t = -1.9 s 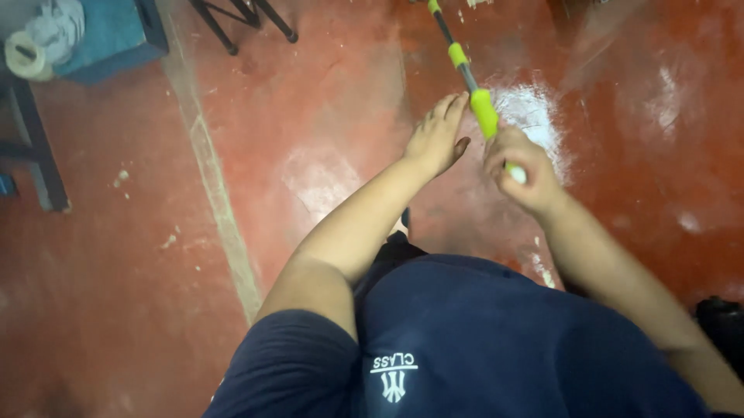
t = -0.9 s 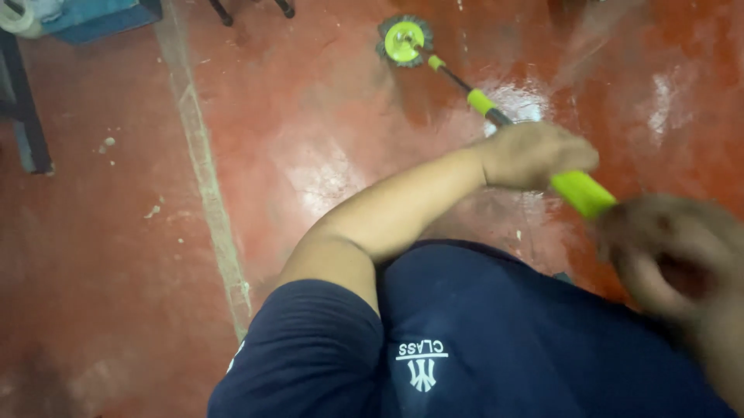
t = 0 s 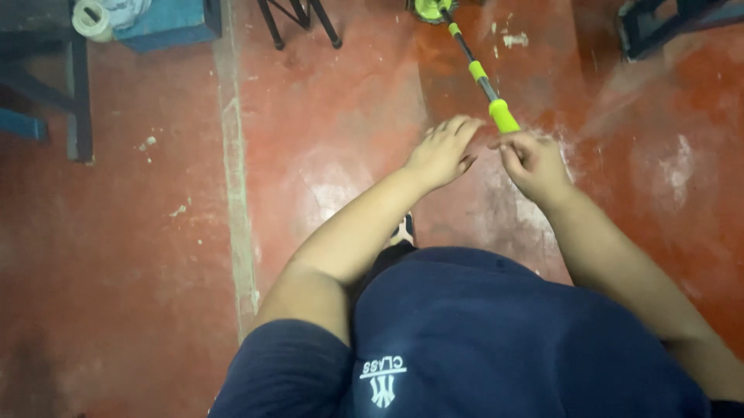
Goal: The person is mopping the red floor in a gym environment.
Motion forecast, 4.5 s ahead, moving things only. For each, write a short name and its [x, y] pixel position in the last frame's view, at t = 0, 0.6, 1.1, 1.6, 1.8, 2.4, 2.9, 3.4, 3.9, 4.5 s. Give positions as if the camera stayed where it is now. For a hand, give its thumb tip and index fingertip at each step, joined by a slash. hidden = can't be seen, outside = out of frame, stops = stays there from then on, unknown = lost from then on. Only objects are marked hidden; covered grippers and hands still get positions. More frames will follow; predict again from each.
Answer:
spin mop with lime green and metal handle: [477, 71] [554, 241] [527, 108] outside [478, 27] [549, 264] [504, 185] [416, 36] [397, 87] [410, 241]
left hand: [472, 158]/[480, 120] [632, 347]/[667, 336] [569, 203]/[575, 184] [475, 119]/[486, 63] [477, 130]/[478, 75] [625, 353]/[633, 324] [556, 249]/[557, 226] [443, 132]/[442, 82] [430, 158]/[434, 122] [497, 344]/[512, 324]
right hand: [508, 148]/[500, 144] outside [588, 236]/[579, 221] [476, 95]/[473, 92] [483, 124]/[481, 121] outside/[681, 412] [665, 385]/[653, 385] [466, 141]/[457, 136] [436, 181]/[429, 181] [476, 390]/[463, 390]

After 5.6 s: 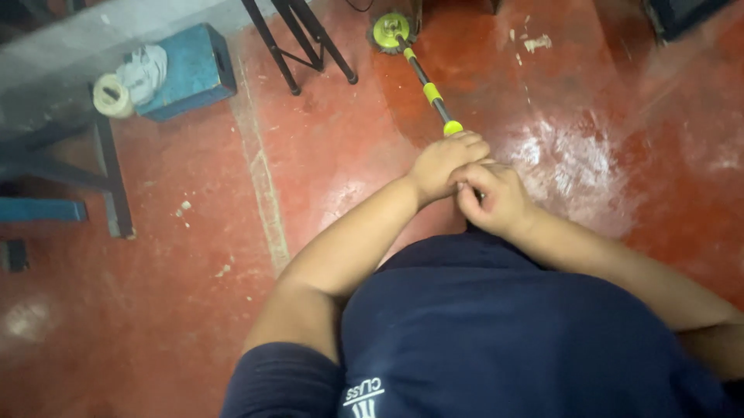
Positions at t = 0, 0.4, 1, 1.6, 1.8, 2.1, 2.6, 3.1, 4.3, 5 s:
spin mop with lime green and metal handle: [431, 93] [459, 2] [487, 32] [542, 236] [505, 175] [456, 65] outside [465, 139] [429, 12] [488, 141]
left hand: [483, 171]/[480, 160] [507, 95]/[500, 86] [544, 111]/[534, 104] [652, 307]/[650, 285] [606, 248]/[603, 228] [538, 142]/[532, 130] [494, 66]/[484, 58] [541, 205]/[533, 188] [502, 89]/[500, 65] [543, 212]/[538, 191]
right hand: [462, 182]/[456, 179] [491, 106]/[487, 101] [531, 127]/[525, 128] [675, 374]/[665, 385] [611, 288]/[600, 294] [530, 160]/[520, 160] [481, 80]/[474, 75] [529, 233]/[521, 232] [497, 97]/[490, 96] [542, 255]/[532, 256]

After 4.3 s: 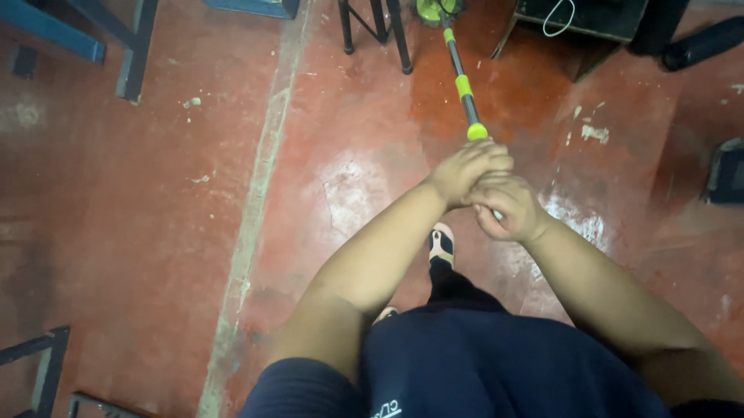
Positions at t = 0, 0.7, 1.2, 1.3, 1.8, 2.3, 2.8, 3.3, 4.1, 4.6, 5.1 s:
spin mop with lime green and metal handle: [464, 86] [436, 244] outside outside [383, 240] [380, 288] outside [343, 282] [193, 223] [127, 116] outside
left hand: [495, 190]/[505, 168] [456, 322]/[463, 303] outside outside [425, 321]/[427, 302] [421, 346]/[427, 333] outside [406, 340]/[404, 317] [253, 268]/[252, 257] [183, 188]/[187, 169] [102, 64]/[91, 52]
right hand: [477, 202]/[468, 200] [424, 365]/[412, 364] outside outside [407, 355]/[396, 357] [397, 408]/[385, 415] outside [385, 386]/[372, 394] [189, 338]/[167, 345] [116, 212]/[98, 210] [125, 28]/[102, 6]

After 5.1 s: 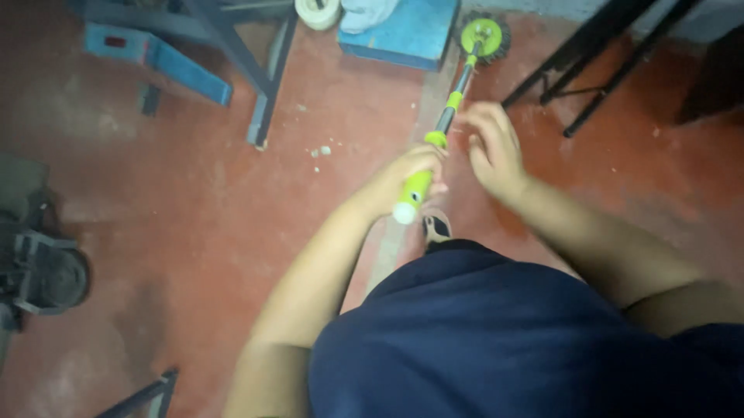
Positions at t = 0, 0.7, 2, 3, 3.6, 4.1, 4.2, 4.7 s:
spin mop with lime green and metal handle: [455, 101] [299, 76] outside outside outside outside outside outside
left hand: [447, 190]/[436, 176] [235, 135]/[223, 111] outside [175, 22]/[176, 5] outside outside outside outside
right hand: [468, 146]/[454, 124] [312, 93]/[315, 69] outside [301, 19]/[303, 10] outside outside outside outside

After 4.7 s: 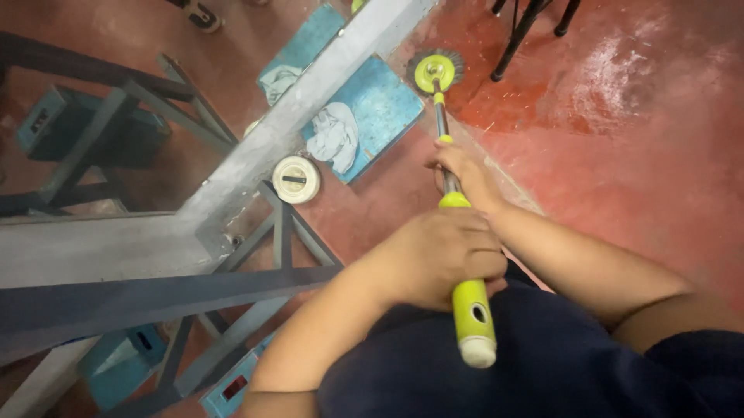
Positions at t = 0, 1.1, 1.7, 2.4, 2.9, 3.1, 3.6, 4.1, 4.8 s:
spin mop with lime green and metal handle: [445, 140] [428, 201] [577, 371] outside outside outside outside outside outside
left hand: [498, 285]/[489, 270] [449, 329]/[433, 323] outside outside outside/[741, 382] outside outside outside outside
right hand: [438, 164]/[431, 163] [426, 204]/[417, 201] [568, 373]/[563, 363] outside outside outside outside outside outside

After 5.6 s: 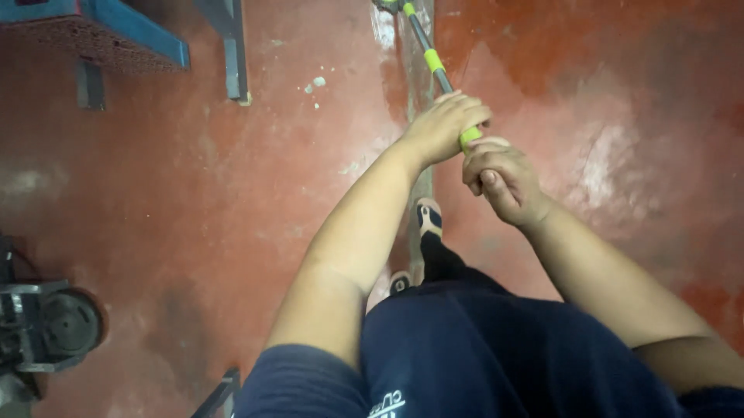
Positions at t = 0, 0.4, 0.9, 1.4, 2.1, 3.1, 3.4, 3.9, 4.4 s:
spin mop with lime green and metal handle: [434, 60] [421, 120] [416, 338] [409, 297] [389, 149] [373, 189] [373, 95] [366, 99] [353, 383]
left hand: [479, 132]/[482, 124] [468, 185]/[466, 175] outside/[563, 415] [512, 373]/[535, 353] [437, 214]/[440, 202] [439, 254]/[448, 240] [434, 165]/[440, 154] [413, 165]/[419, 155] [450, 401]/[452, 386]
right hand: [481, 172]/[472, 182] [461, 233]/[460, 244] outside outside [415, 259]/[420, 255] [410, 318]/[418, 312] [405, 205]/[414, 201] [395, 214]/[391, 205] outside

